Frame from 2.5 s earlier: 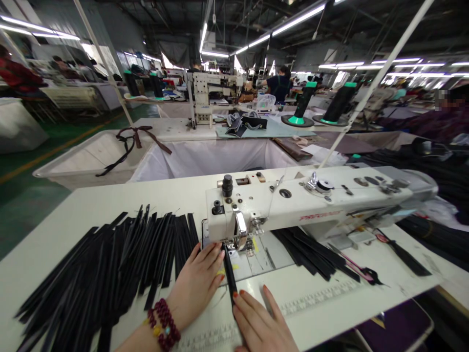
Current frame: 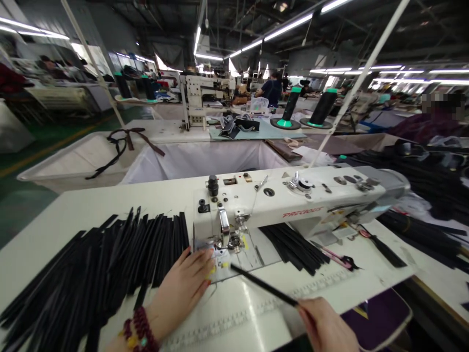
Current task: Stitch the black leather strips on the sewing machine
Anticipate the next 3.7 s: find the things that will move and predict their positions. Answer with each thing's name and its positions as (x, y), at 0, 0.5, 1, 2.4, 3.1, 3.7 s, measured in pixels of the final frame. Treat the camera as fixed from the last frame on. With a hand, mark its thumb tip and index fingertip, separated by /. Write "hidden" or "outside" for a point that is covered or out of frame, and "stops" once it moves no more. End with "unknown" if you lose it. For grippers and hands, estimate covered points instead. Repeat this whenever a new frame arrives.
black leather strip: (265, 286) (243, 288) (219, 291) (221, 281) (218, 263) (217, 251)
left hand: (205, 276)/(216, 262) (196, 278)/(208, 263) (207, 283)/(217, 267) (211, 281)/(219, 264) (211, 266)/(216, 254) (211, 265)/(213, 256)

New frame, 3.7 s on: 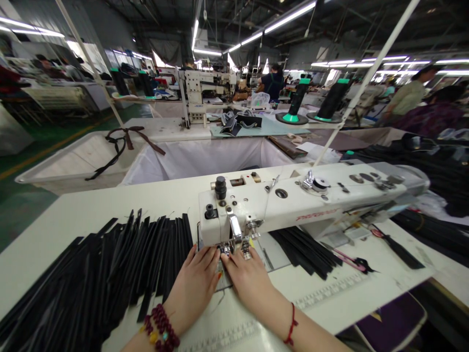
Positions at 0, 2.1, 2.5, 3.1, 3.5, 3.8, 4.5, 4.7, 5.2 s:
black leather strip: (223, 254) (178, 234) (218, 308) (228, 293) (228, 292) (228, 293) (228, 286) (227, 277) (224, 263)
left hand: (217, 270)/(219, 260) (164, 239)/(178, 231) (225, 296)/(220, 308) (219, 287)/(223, 264) (218, 285)/(223, 264) (219, 283)/(224, 261) (220, 280)/(224, 259) stops
right hand: (231, 264)/(222, 256) (227, 275)/(220, 271) outside (240, 323)/(225, 307) (240, 320)/(226, 306) (238, 317)/(227, 305) (234, 334)/(232, 314) (228, 320)/(229, 304) (233, 288)/(225, 280)

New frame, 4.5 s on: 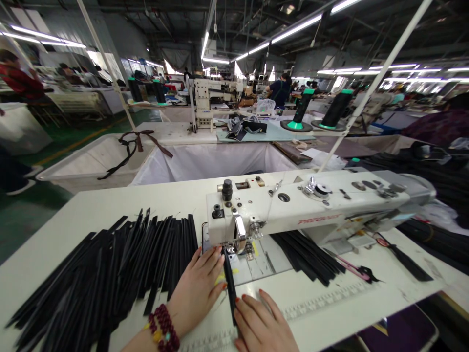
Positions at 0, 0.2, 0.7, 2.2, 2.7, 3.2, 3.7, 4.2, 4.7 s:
black leather strip: (231, 286) (230, 277) (227, 263) (218, 250) (199, 248) (198, 238) stops
black leather strip: hidden hidden hidden (320, 247) (280, 265) (230, 288) (230, 285) (231, 288) (229, 274)
left hand: (223, 280)/(227, 260) (223, 278)/(225, 259) (222, 277)/(225, 258) (211, 253)/(216, 255) (197, 272)/(207, 262) (215, 278)/(226, 262) (217, 278)/(226, 261) (222, 288)/(228, 268) (220, 276)/(225, 259)
right hand: (236, 332)/(234, 313) (230, 318)/(232, 303) (235, 288)/(228, 280) (341, 271)/(335, 263) unknown

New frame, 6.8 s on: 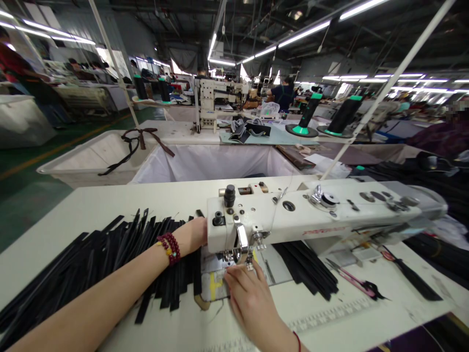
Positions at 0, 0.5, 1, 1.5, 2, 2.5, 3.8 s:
black leather strip: hidden (176, 240) (222, 317) (229, 303) (229, 307) (229, 301) (223, 262)
right hand: (233, 284)/(222, 278) (223, 330)/(211, 321) unknown

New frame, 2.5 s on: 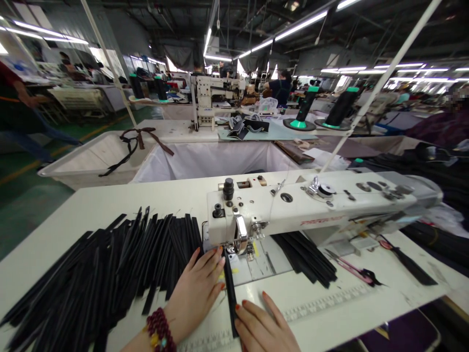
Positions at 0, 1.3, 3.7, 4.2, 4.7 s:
black leather strip: (231, 291) (225, 255) hidden hidden hidden
left hand: (221, 281)/(227, 261) (221, 270)/(224, 258) (221, 280)/(225, 263) (223, 278)/(226, 260) (219, 288)/(227, 268)
right hand: (246, 331)/(237, 325) (232, 267)/(226, 259) (240, 337)/(234, 343) (248, 332)/(235, 337) (242, 345)/(236, 343)

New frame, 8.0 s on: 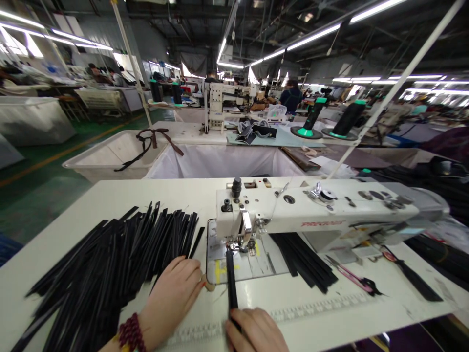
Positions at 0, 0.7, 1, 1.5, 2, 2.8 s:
black leather strip: (232, 288) (230, 275) (230, 275) (231, 282) (230, 269) (228, 251)
left hand: (200, 279)/(205, 280) (221, 276)/(228, 260) (221, 274)/(229, 258) (222, 286)/(231, 267) (221, 271)/(227, 256) (221, 265)/(226, 255)
right hand: (236, 331)/(228, 326) (233, 304)/(226, 293) (233, 302)/(227, 292) (235, 343)/(232, 311) (232, 303)/(232, 292) (234, 261)/(229, 254)

